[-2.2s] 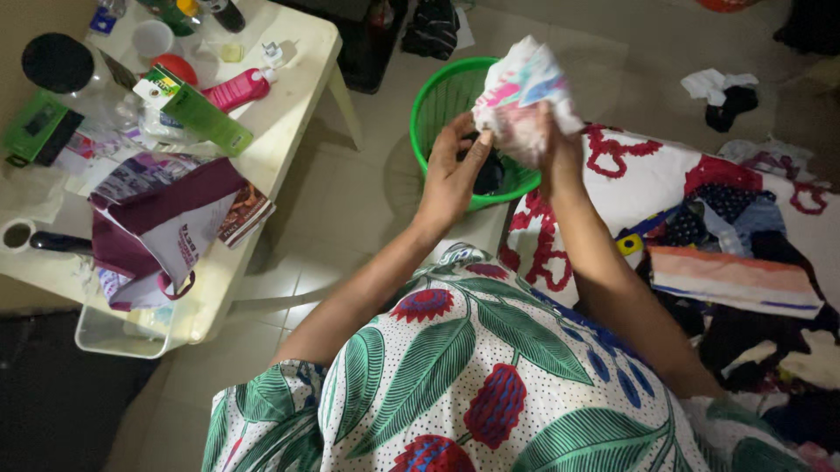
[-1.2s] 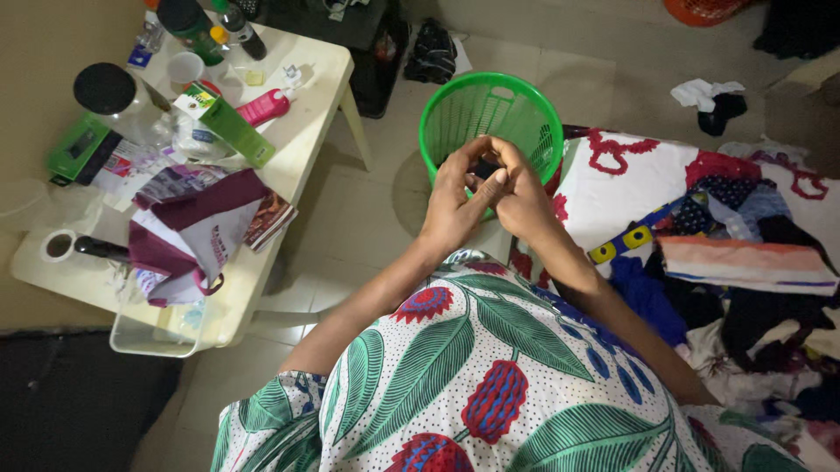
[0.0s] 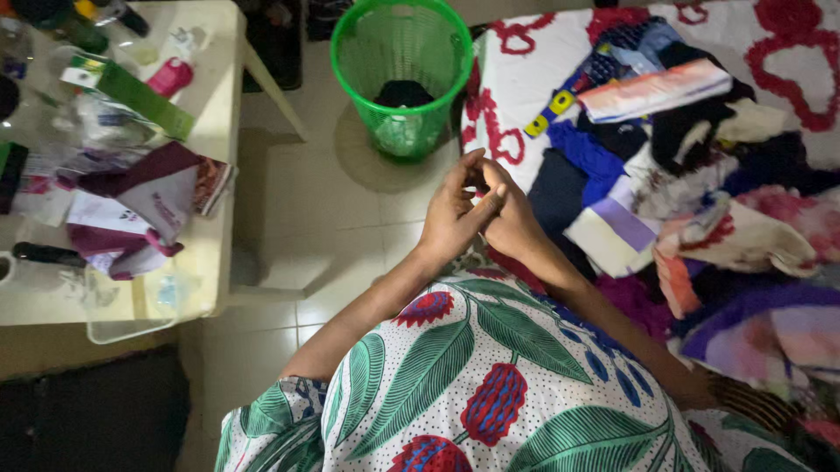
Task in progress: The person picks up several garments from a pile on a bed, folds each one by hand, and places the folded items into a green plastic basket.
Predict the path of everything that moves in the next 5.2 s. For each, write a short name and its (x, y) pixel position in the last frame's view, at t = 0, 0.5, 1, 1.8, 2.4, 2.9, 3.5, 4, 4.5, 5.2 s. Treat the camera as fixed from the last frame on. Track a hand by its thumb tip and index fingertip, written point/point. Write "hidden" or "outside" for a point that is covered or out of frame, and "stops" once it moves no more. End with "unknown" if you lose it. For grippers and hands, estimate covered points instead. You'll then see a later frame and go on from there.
magenta lace-trimmed top: (637, 304) (637, 304) (637, 304) (637, 304) (637, 304) (637, 304) (637, 304) (641, 301) (639, 307) (629, 349)
left hand: (501, 191)/(482, 151) (562, 253)/(539, 205) (564, 307)/(546, 259) (618, 370)/(605, 320) (691, 365)/(674, 319) (692, 344)/(677, 302) (669, 325)/(654, 293) (660, 326)/(645, 298) (647, 354)/(643, 292) (610, 352)/(624, 341)
right hand: (470, 196)/(467, 160) (517, 249)/(516, 220) (513, 300)/(520, 265) (561, 350)/(571, 318) (630, 332)/(649, 308) (647, 318)/(648, 312) (626, 353)/(620, 318) (635, 317)/(629, 316) (684, 320)/(671, 298) (789, 380)/(778, 360)

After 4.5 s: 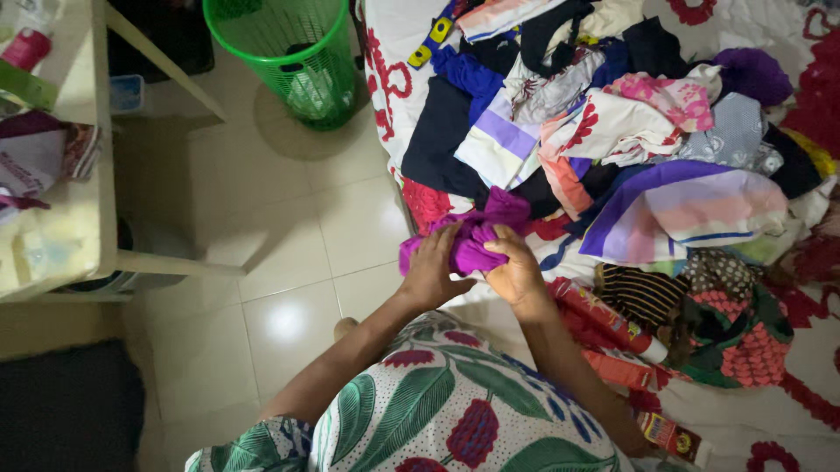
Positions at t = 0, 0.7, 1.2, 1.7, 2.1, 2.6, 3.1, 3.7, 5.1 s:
magenta lace-trimmed top: (472, 239) (408, 292) (278, 363) (174, 387) (153, 407) (173, 376) (183, 366) (140, 340) (166, 237)
left hand: (473, 287)/(457, 222) (372, 294)/(375, 278) (224, 349)/(224, 325) (123, 393)/(123, 370) (72, 419)/(78, 395) (51, 406)/(59, 391) (6, 402)/(24, 386) outside (101, 288)/(102, 288)
right hand: (494, 244)/(482, 223) (486, 287)/(478, 267) outside/(244, 338) outside/(130, 368) outside/(81, 418) (167, 359)/(160, 359) (203, 310)/(191, 316) (144, 292)/(158, 290) (110, 209)/(99, 206)

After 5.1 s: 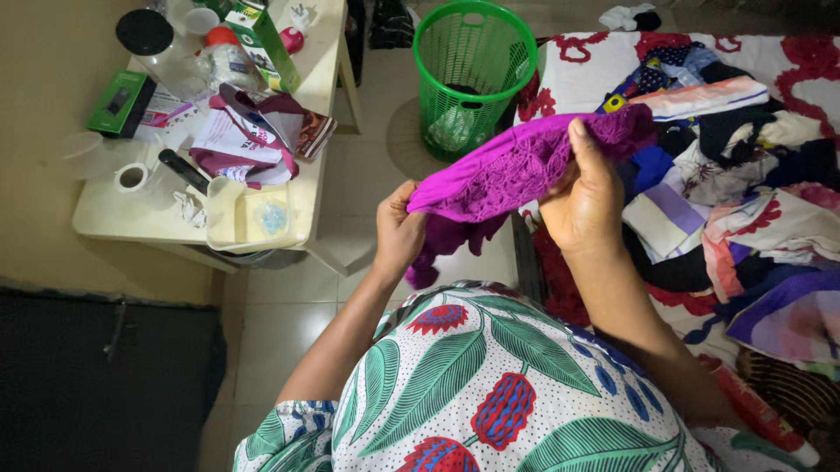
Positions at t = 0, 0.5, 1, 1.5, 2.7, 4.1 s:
magenta lace-trimmed top: (505, 173) (483, 202) (481, 217) (506, 213) (498, 194) (500, 180)
left hand: (432, 199)/(437, 199) (456, 198)/(450, 209) (479, 204)/(491, 193) (487, 208)/(487, 184) (404, 143)/(404, 143) (519, 156)/(526, 144)
right hand: (585, 130)/(572, 127) (514, 191)/(508, 188) (483, 255)/(495, 174) (537, 191)/(530, 175) (605, 180)/(630, 172) (530, 164)/(523, 164)

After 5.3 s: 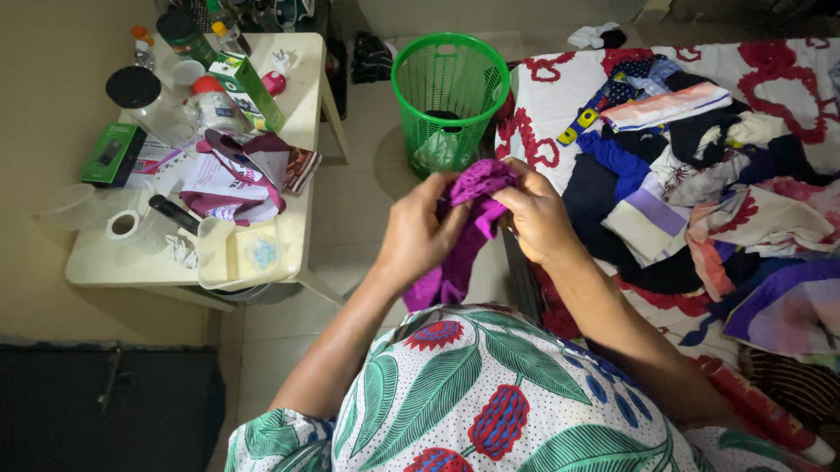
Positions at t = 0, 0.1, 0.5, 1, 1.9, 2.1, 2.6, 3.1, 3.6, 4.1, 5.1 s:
magenta lace-trimmed top: (466, 226) (469, 216) (472, 202) (457, 209) (471, 224) (472, 223) (472, 233) (465, 258) (488, 231) (501, 248) (484, 238)
left hand: (460, 215)/(454, 182) (481, 210)/(466, 165) (460, 215)/(469, 164) (454, 160)/(463, 129) (424, 214)/(461, 210) (470, 234)/(472, 221) (466, 224)/(473, 220) (465, 225)/(471, 223) (482, 245)/(438, 177) (488, 269)/(482, 184) (485, 245)/(457, 209)
right hand: (495, 193)/(490, 175) (500, 187)/(495, 166) (506, 181)/(504, 166) (465, 246)/(457, 226) (508, 177)/(493, 173) (511, 181)/(492, 173) (494, 215)/(510, 172) (470, 271)/(455, 200) (502, 196)/(490, 180) (512, 192)/(488, 188) (520, 185)/(480, 187)

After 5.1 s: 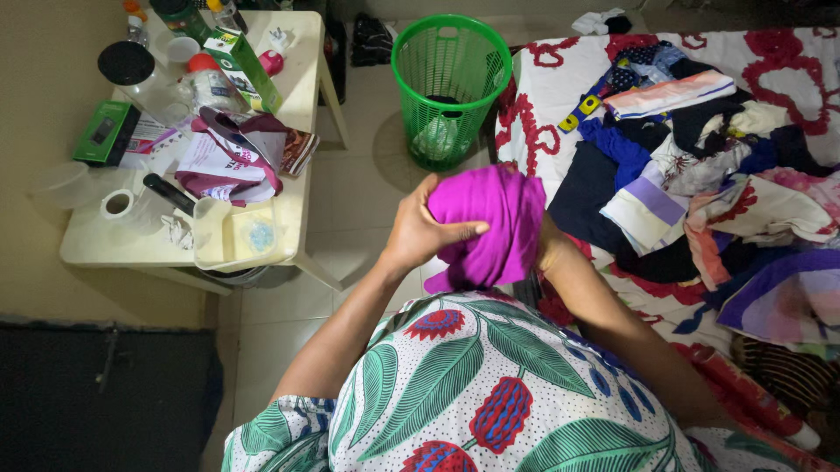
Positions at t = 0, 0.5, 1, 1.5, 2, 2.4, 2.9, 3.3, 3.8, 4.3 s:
magenta lace-trimmed top: (488, 226) (465, 202) (483, 214) (491, 236) (498, 239) (494, 230) (481, 246) (440, 222) (416, 173) (411, 177)
left hand: (489, 233)/(461, 195) (462, 188)/(439, 170) (468, 206)/(462, 187) (479, 225)/(479, 206) (488, 235)/(487, 216) (485, 246)/(484, 220) (473, 238)/(474, 216) (431, 208)/(442, 195) (380, 155)/(394, 180) (403, 180)/(404, 157)
right hand: (527, 173)/(486, 174) (459, 254)/(455, 213) (502, 264)/(493, 242) (518, 264)/(511, 239) (531, 252)/(521, 225) (518, 191)/(482, 183) (488, 227)/(473, 193) (448, 275)/(437, 191) (424, 195)/(427, 149) (438, 171)/(424, 156)

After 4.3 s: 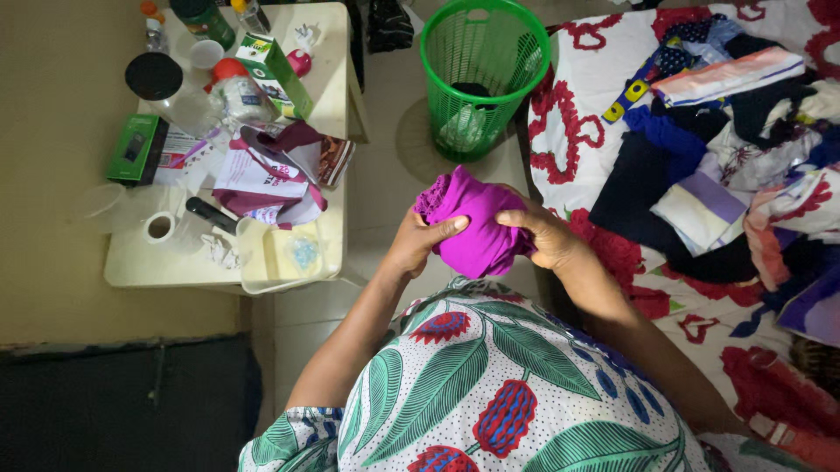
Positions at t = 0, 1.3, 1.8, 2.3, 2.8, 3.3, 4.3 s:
magenta lace-trimmed top: (474, 223) (538, 194) (555, 99) (571, 36) (507, 86) (477, 109) (477, 109)
left hand: (464, 224)/(461, 195) (539, 177)/(537, 164) (554, 98)/(536, 67) (559, 23)/(554, 14) (509, 58)/(468, 37) (548, 67)/(526, 44) (602, 125)/(582, 80)
right hand: (503, 216)/(481, 193) (564, 201)/(556, 174) (586, 87)/(575, 71) (608, 6)/outside (549, 67)/(553, 68) (542, 75)/(537, 58) (572, 123)/(577, 84)

